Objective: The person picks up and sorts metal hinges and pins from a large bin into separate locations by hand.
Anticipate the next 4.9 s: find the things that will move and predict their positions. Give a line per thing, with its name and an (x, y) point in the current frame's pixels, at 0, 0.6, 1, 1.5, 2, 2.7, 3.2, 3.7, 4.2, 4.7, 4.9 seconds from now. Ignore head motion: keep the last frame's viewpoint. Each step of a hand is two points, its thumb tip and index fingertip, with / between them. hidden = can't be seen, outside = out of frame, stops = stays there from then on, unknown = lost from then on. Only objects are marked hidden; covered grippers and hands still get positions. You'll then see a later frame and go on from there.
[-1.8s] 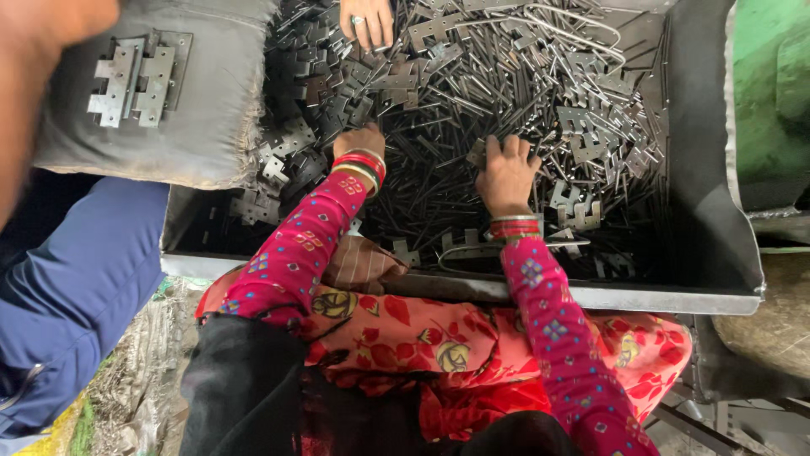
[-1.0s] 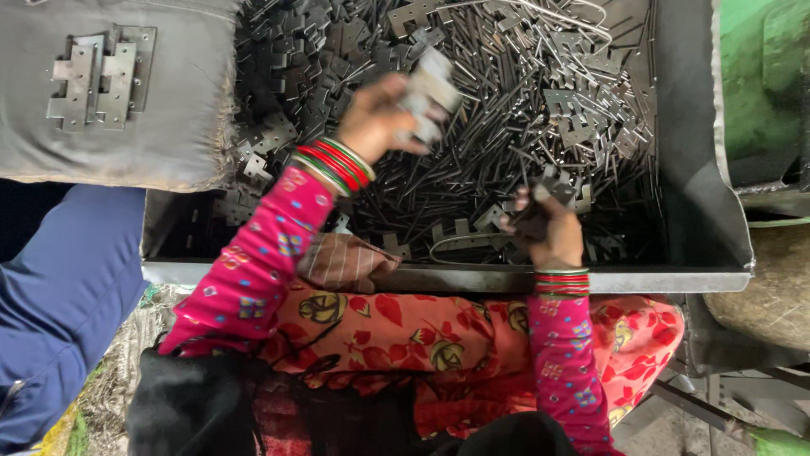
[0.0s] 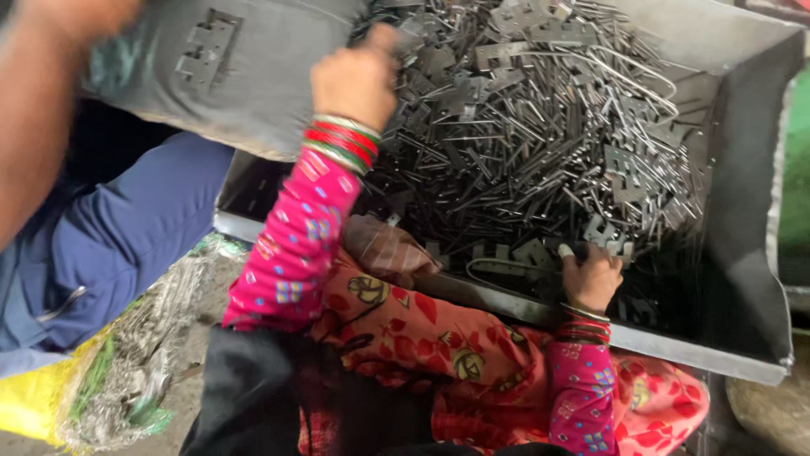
steel hinge leaf: (408, 35) (274, 59) (274, 59) (274, 59) (274, 59) hidden hidden hidden hidden hidden hidden
steel hinge leaf: (538, 257) (542, 255) (690, 287) (559, 210) (628, 269) hidden hidden hidden hidden hidden hidden
steel hinge leaf: hidden hidden hidden (469, 174) (544, 124) (392, 32) (268, 43) stops
steel hinge leaf: hidden hidden hidden hidden hidden hidden hidden (641, 244) (594, 190) (569, 244) (539, 236)
steel hinge leaf: (443, 252) (443, 252) (443, 252) (443, 252) (443, 252) (443, 252) (443, 252) (476, 222) (520, 182) (542, 187) (539, 204)
left hand: (379, 83)/(380, 57) (432, 150)/(419, 137) (414, 202)/(418, 194) (456, 152)/(461, 134) (500, 153)/(516, 119) (364, 74)/(354, 64) (377, 60)/(356, 45) (458, 243)/(458, 236) (511, 170)/(520, 136) (545, 218)/(544, 196) (519, 232)/(524, 209)
right hand: (563, 250)/(582, 250) (559, 253)/(569, 245) (732, 284)/(713, 273) (552, 214)/(569, 218) (644, 250)/(636, 247) (516, 253)/(532, 244) (516, 262)/(530, 246) (663, 240)/(652, 230) (591, 209)/(597, 196) (585, 232)/(571, 223) (549, 222)/(532, 212)

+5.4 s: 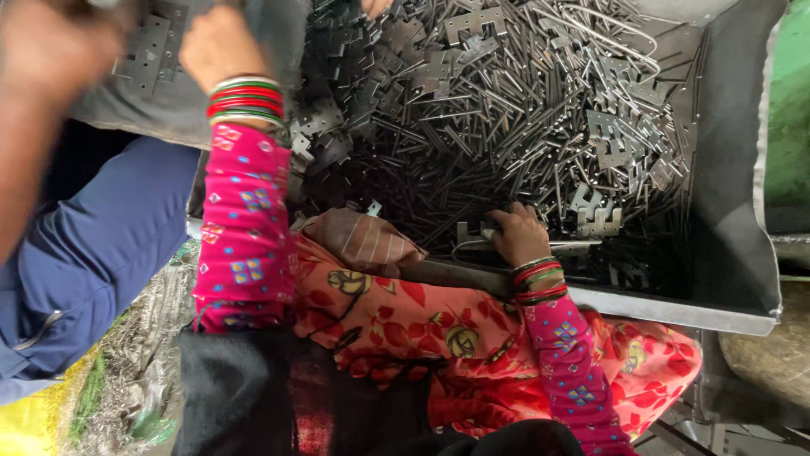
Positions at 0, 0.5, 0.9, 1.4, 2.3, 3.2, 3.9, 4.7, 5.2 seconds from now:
steel hinge leaf: (382, 115) (233, 40) (233, 40) (233, 40) (233, 40) hidden hidden hidden hidden
steel hinge leaf: (471, 237) (511, 224) (649, 231) (560, 197) (519, 217) hidden hidden hidden hidden
steel hinge leaf: hidden hidden hidden (470, 142) (506, 171) hidden (244, 46) stops
steel hinge leaf: hidden hidden hidden (435, 179) (435, 179) (435, 179) (458, 171) (482, 162) (508, 162)
steel hinge leaf: (597, 220) (597, 220) (597, 220) (597, 220) (597, 220) (599, 205) (626, 211) (552, 208) (632, 234)
left hand: (246, 38)/(231, 32) (374, 117)/(371, 111) (353, 159)/(352, 145) (461, 130)/(450, 126) (484, 200)/(481, 171) (290, 6)/(284, 5) (452, 191)/(455, 166) (489, 149)/(477, 144) (507, 157)/(508, 155)
right hand: (494, 233)/(493, 215) (502, 233)/(502, 219) (673, 219)/(641, 205) (540, 210)/(563, 207) (533, 213)/(522, 198) (574, 205)/(594, 201) (606, 209)/(604, 208) (550, 224)/(557, 209) (633, 214)/(628, 209)

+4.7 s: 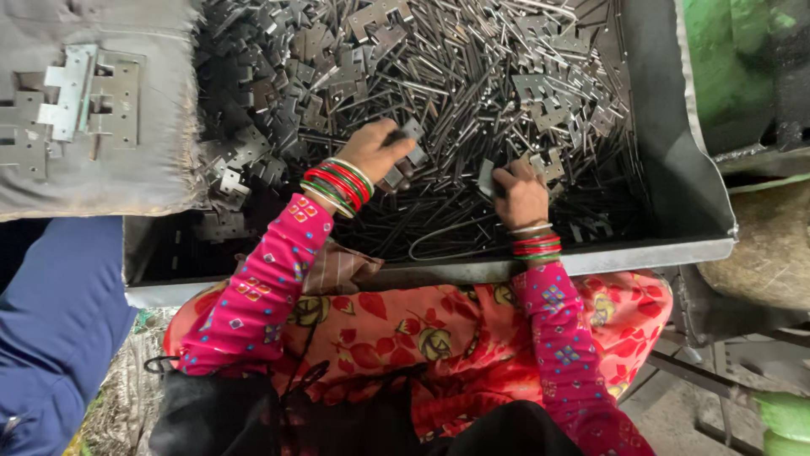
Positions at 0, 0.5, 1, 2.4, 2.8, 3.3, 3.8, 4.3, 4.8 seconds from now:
steel hinge leaf: (402, 155) (420, 151) (428, 133) (106, 65) (110, 90) (110, 90) (110, 90) (110, 90) hidden
steel hinge leaf: (491, 180) (566, 189) hidden hidden hidden hidden hidden hidden hidden
steel hinge leaf: hidden hidden hidden (511, 141) (551, 155) (558, 186) (507, 214) hidden hidden
steel hinge leaf: hidden hidden hidden hidden (302, 66) (300, 48) (452, 142) (457, 163) (142, 39)
left hand: (411, 139)/(400, 135) (425, 144)/(429, 141) (416, 160)/(414, 127) (74, 49)/(55, 41) (327, 108)/(325, 97) (335, 107)/(334, 97) (440, 170)/(444, 141) (436, 177)/(444, 152) (179, 84)/(168, 63)
right hand: (496, 196)/(498, 179) (565, 168)/(559, 164) (510, 166)/(528, 152) (498, 152)/(514, 136) (523, 151)/(529, 147) (571, 164)/(559, 164) (514, 194)/(503, 184) (512, 225)/(514, 198) (524, 206)/(538, 199)

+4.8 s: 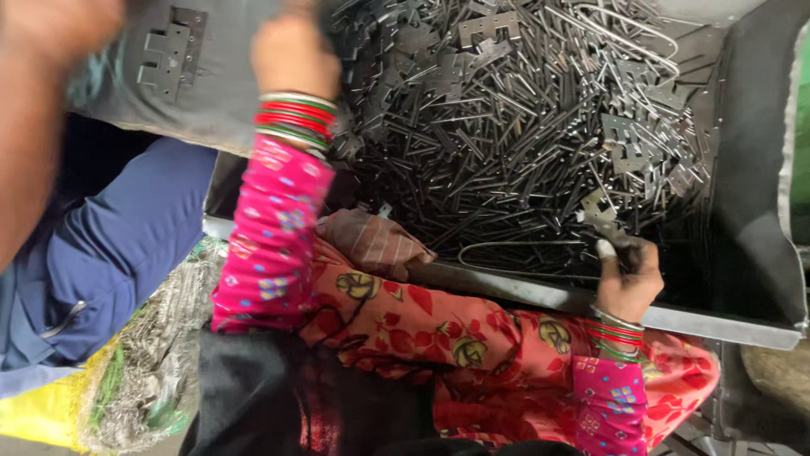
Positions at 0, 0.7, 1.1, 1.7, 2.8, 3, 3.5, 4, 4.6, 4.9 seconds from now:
steel hinge leaf: (301, 10) (235, 57) (235, 57) (235, 57) hidden hidden hidden hidden hidden hidden
steel hinge leaf: (623, 247) (618, 255) (604, 250) (576, 250) (607, 249) (536, 235) hidden hidden hidden hidden
steel hinge leaf: hidden hidden hidden hidden (496, 146) (515, 192) (415, 25) (248, 43) stops
steel hinge leaf: hidden hidden hidden hidden (453, 193) (453, 193) (453, 193) (453, 193) (449, 207) (486, 179)
steel hinge leaf: (597, 209) (597, 209) (597, 209) (597, 209) (597, 209) (597, 209) (601, 208) (611, 215) (600, 210) (527, 189)
left hand: (313, 55)/(312, 35) (353, 115)/(344, 88) (345, 116)/(337, 101) (370, 125)/(355, 106) (502, 142)/(505, 135) (527, 219)/(509, 187) (374, 64)/(387, 21) (333, 39)/(313, 12) (443, 171)/(440, 163) (487, 179)/(478, 170)
right hand: (598, 246)/(615, 242) (648, 246)/(632, 237) (608, 243)/(601, 232) (588, 243)/(582, 233) (632, 234)/(621, 227) (561, 219)/(540, 210) (586, 217)/(604, 205) (591, 220)/(618, 208) (575, 204)/(578, 203) (519, 196)/(537, 200)

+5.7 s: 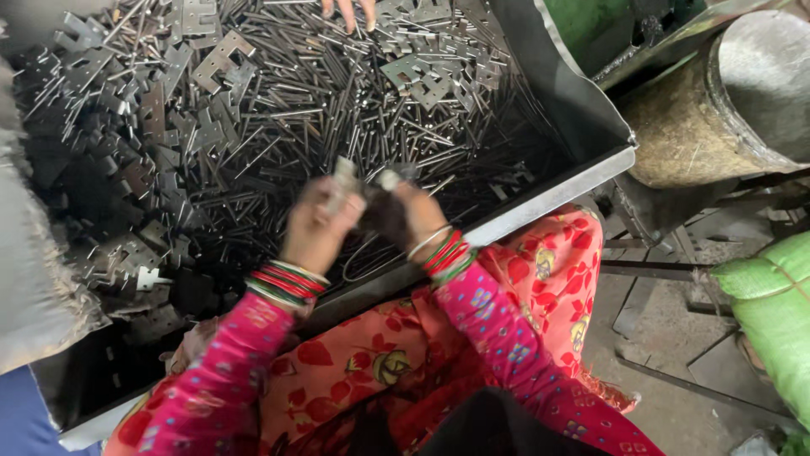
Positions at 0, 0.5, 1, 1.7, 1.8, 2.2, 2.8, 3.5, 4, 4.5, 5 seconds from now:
steel hinge leaf: (342, 187) (325, 174) (49, 154) outside outside outside outside outside hidden hidden hidden
steel hinge leaf: hidden hidden hidden (521, 136) (539, 142) (472, 170) (438, 187) (490, 155) (368, 178) (418, 194) hidden
steel hinge leaf: hidden hidden hidden hidden hidden hidden hidden hidden (279, 200) (290, 171) (219, 133)
left hand: (345, 201)/(337, 189) (324, 195)/(327, 178) (113, 170)/(100, 150) (156, 180)/(151, 179) (164, 202)/(165, 202) (175, 209)/(166, 205) (156, 208)/(146, 200) (173, 226)/(159, 220) (274, 199)/(260, 185) (291, 176)/(276, 167) (208, 169)/(201, 147)
right hand: (385, 179)/(373, 180) (492, 187)/(504, 167) (495, 161)/(506, 150) (559, 122)/(546, 111) (585, 120)/(543, 119) (497, 132)/(456, 145) (425, 185)/(427, 189) (495, 146)/(487, 135) (377, 194)/(384, 178) (416, 166)/(407, 168) (376, 154)/(378, 140)

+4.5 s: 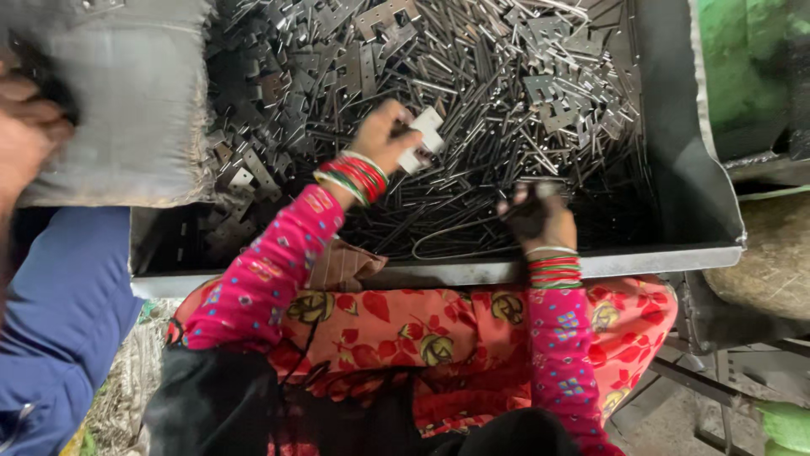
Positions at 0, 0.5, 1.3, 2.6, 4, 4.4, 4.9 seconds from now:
steel hinge leaf: (421, 137) (391, 75) (71, 89) (71, 89) (71, 89) hidden hidden
steel hinge leaf: hidden hidden (555, 122) (544, 156) hidden hidden hidden
steel hinge leaf: hidden hidden hidden (406, 116) (206, 24) (126, 53) (12, 94)
steel hinge leaf: hidden hidden hidden hidden (534, 82) (524, 134) (567, 143)
steel hinge leaf: hidden hidden hidden hidden (366, 191) (381, 193) (409, 174)
left hand: (421, 141)/(410, 127) (363, 102)/(370, 81) (299, 133)/(291, 132) (393, 124)/(386, 100) (224, 46)/(200, 36) (376, 169)/(365, 157) (411, 162)/(411, 154)
right hand: (542, 182)/(531, 180) (504, 155)/(509, 143) (579, 120)/(581, 114) (517, 154)/(524, 148) (523, 94)/(537, 90) (551, 119)/(555, 117) (549, 142)/(543, 120)

